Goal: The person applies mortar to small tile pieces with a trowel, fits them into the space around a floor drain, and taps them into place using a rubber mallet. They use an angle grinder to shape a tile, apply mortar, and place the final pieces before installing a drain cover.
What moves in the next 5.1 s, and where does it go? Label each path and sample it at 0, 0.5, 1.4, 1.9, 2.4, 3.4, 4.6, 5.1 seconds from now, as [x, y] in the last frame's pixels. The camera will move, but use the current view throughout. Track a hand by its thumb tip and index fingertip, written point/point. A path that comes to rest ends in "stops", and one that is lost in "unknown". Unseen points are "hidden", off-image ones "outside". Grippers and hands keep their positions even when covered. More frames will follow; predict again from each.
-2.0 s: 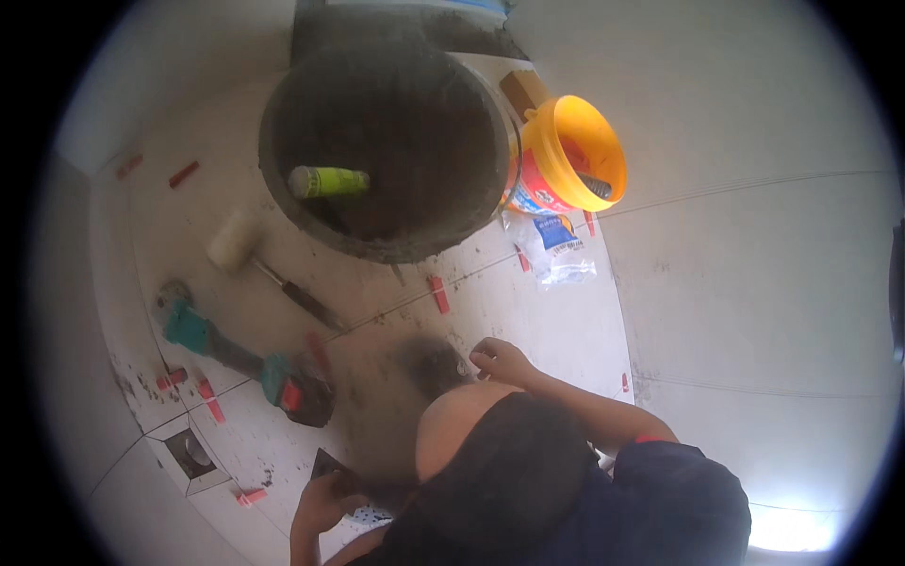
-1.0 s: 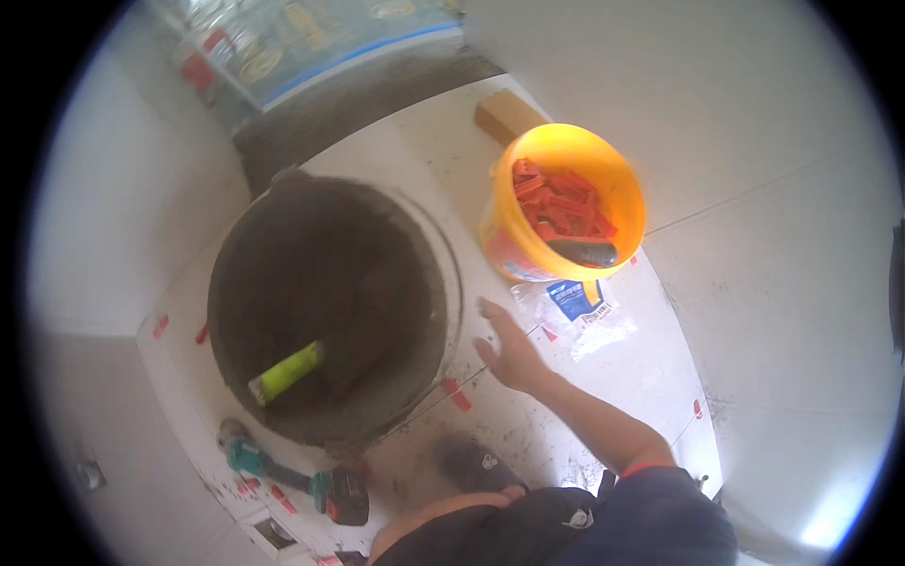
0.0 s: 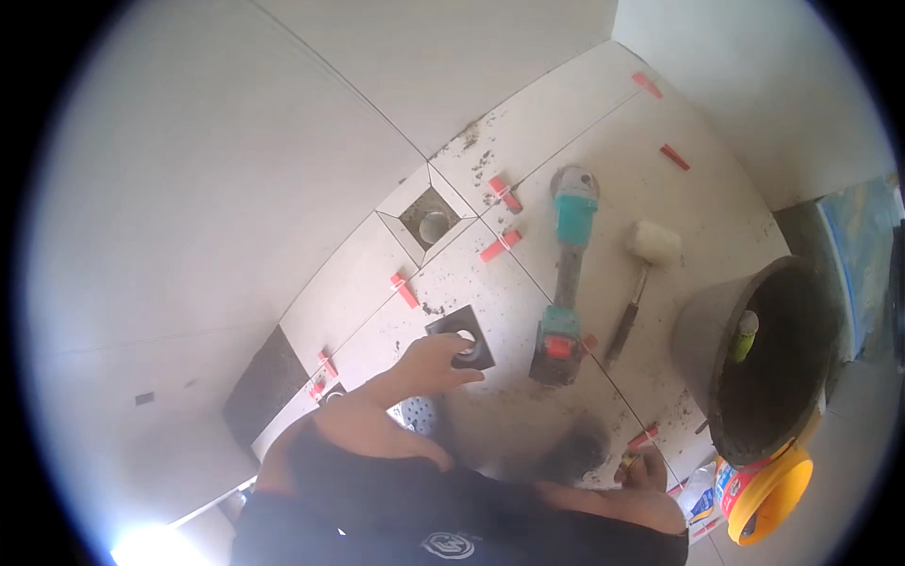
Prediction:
square dark metal floor drain body: [461, 341] [473, 290] [413, 292] [409, 285] [443, 261] [430, 277] [447, 299] [425, 279]
round brass drain core: [629, 463] [497, 297] [439, 304] [430, 287] [438, 265] [429, 277] [449, 299] [425, 279]
left hand: [478, 379]/[466, 350] [489, 344]/[475, 320] [367, 258]/[440, 246] [360, 266]/[433, 243] [406, 262]/[447, 243] [406, 273]/[445, 268] [465, 284]/[489, 272] [414, 288]/[440, 252]
right hand: [633, 456]/[630, 454] [496, 291]/[503, 293] [444, 299]/[443, 285] [437, 309]/[446, 243] [414, 309]/[479, 218] [430, 335]/[430, 228] [411, 338]/[406, 245] [413, 324]/[426, 232]

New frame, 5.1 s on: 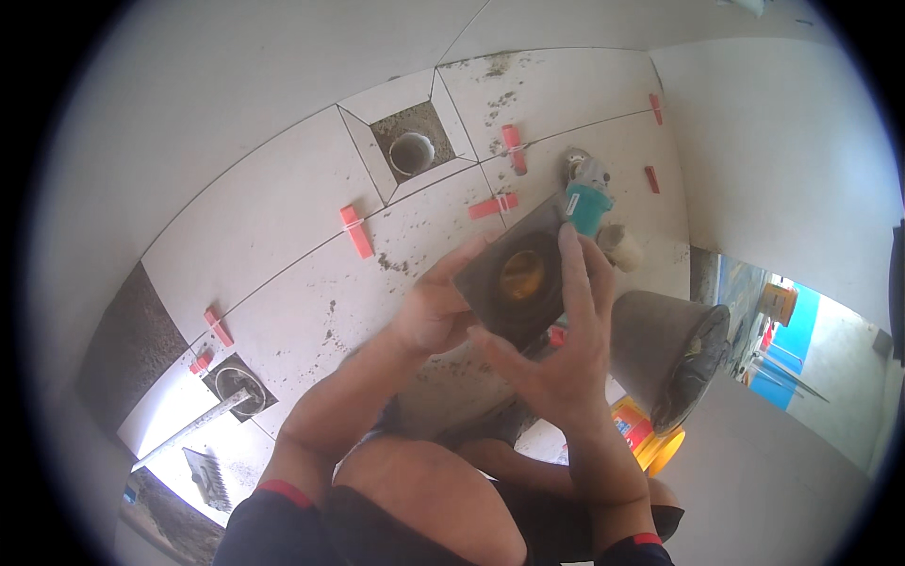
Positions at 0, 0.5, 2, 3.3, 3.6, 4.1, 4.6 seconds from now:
square dark metal floor drain body: [520, 275] [502, 286] [499, 272] [447, 192] [453, 194] [465, 219] [460, 224]
round brass drain core: [522, 275] [505, 286] [501, 272] [450, 194] [454, 196] [463, 222] [457, 227]
left hand: [491, 277]/[520, 232] [491, 305]/[506, 261] [489, 283]/[502, 248] [441, 228]/[444, 212] [453, 244]/[458, 230] [450, 212]/[456, 201] [444, 220]/[445, 208]
right hand: [491, 331]/[575, 230] [491, 333]/[544, 234] [487, 329]/[539, 223] [478, 212]/[472, 218] [482, 219]/[478, 220] [488, 235]/[482, 246] [479, 239]/[476, 255]

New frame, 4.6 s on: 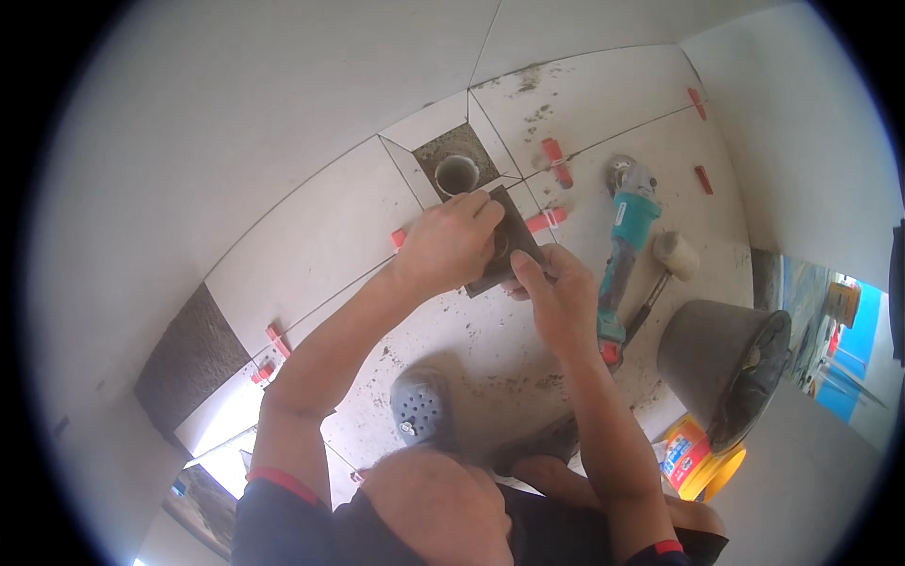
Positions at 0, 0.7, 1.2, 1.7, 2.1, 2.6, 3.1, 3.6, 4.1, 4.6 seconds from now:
square dark metal floor drain body: [502, 242] [512, 223] [510, 235] [514, 236] [513, 236] [528, 231] [488, 256] [467, 163] stops
round brass drain core: [499, 245] [518, 218] hidden hidden hidden hidden hidden hidden hidden hidden
left hand: [488, 238]/[486, 227] [489, 234]/[504, 226] [522, 249]/[518, 242] [530, 255]/[527, 244] [527, 255]/[519, 247] [530, 254]/[529, 240] [491, 280]/[492, 266] [457, 168]/[446, 166] [462, 169]/[450, 166] [469, 172]/[456, 167]
right hand: [520, 255]/[521, 271] [539, 258]/[539, 260] [535, 275]/[539, 268] [539, 281]/[548, 270] [535, 282]/[542, 271] [557, 261]/[562, 264] [526, 274]/[517, 285] [501, 299]/[490, 301] [480, 321]/[471, 325] [480, 320]/[473, 326]

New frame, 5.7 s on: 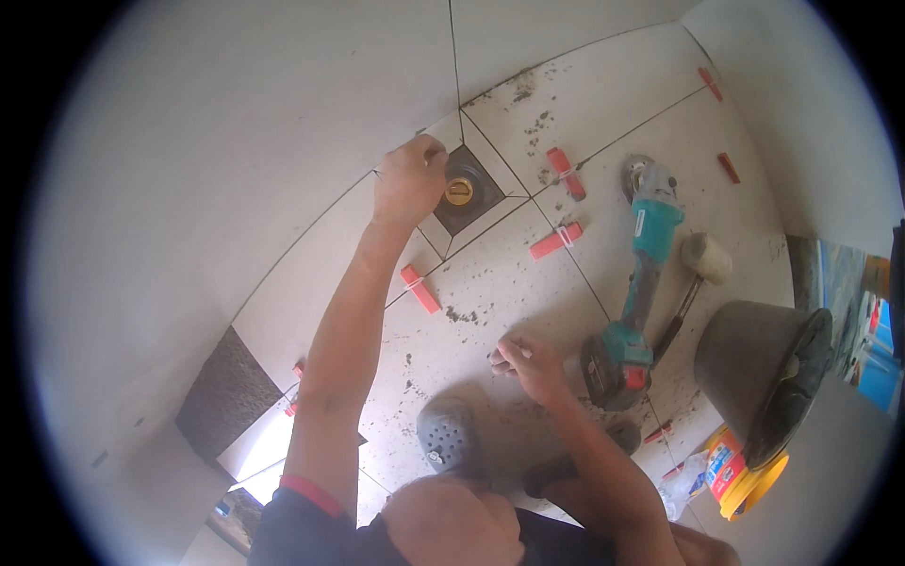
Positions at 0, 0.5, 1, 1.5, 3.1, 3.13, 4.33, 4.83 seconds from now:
square dark metal floor drain body: [461, 191] [463, 191] [462, 190] [463, 190] [461, 193] [462, 192] [456, 217] [486, 302]
left hand: [445, 163]/[443, 162] [448, 199]/[455, 195] [441, 206]/[451, 199] [441, 211]/[443, 209] [444, 182]/[441, 181] [446, 180]/[441, 180] [450, 208]/[451, 205] [487, 331]/[498, 327]
right hand: [502, 343]/[497, 352] [502, 343]/[497, 352] [502, 344]/[496, 353] [501, 344]/[495, 353] [500, 341]/[494, 353] [501, 341]/[494, 352] [512, 333]/[502, 340] [528, 313]/[516, 306]

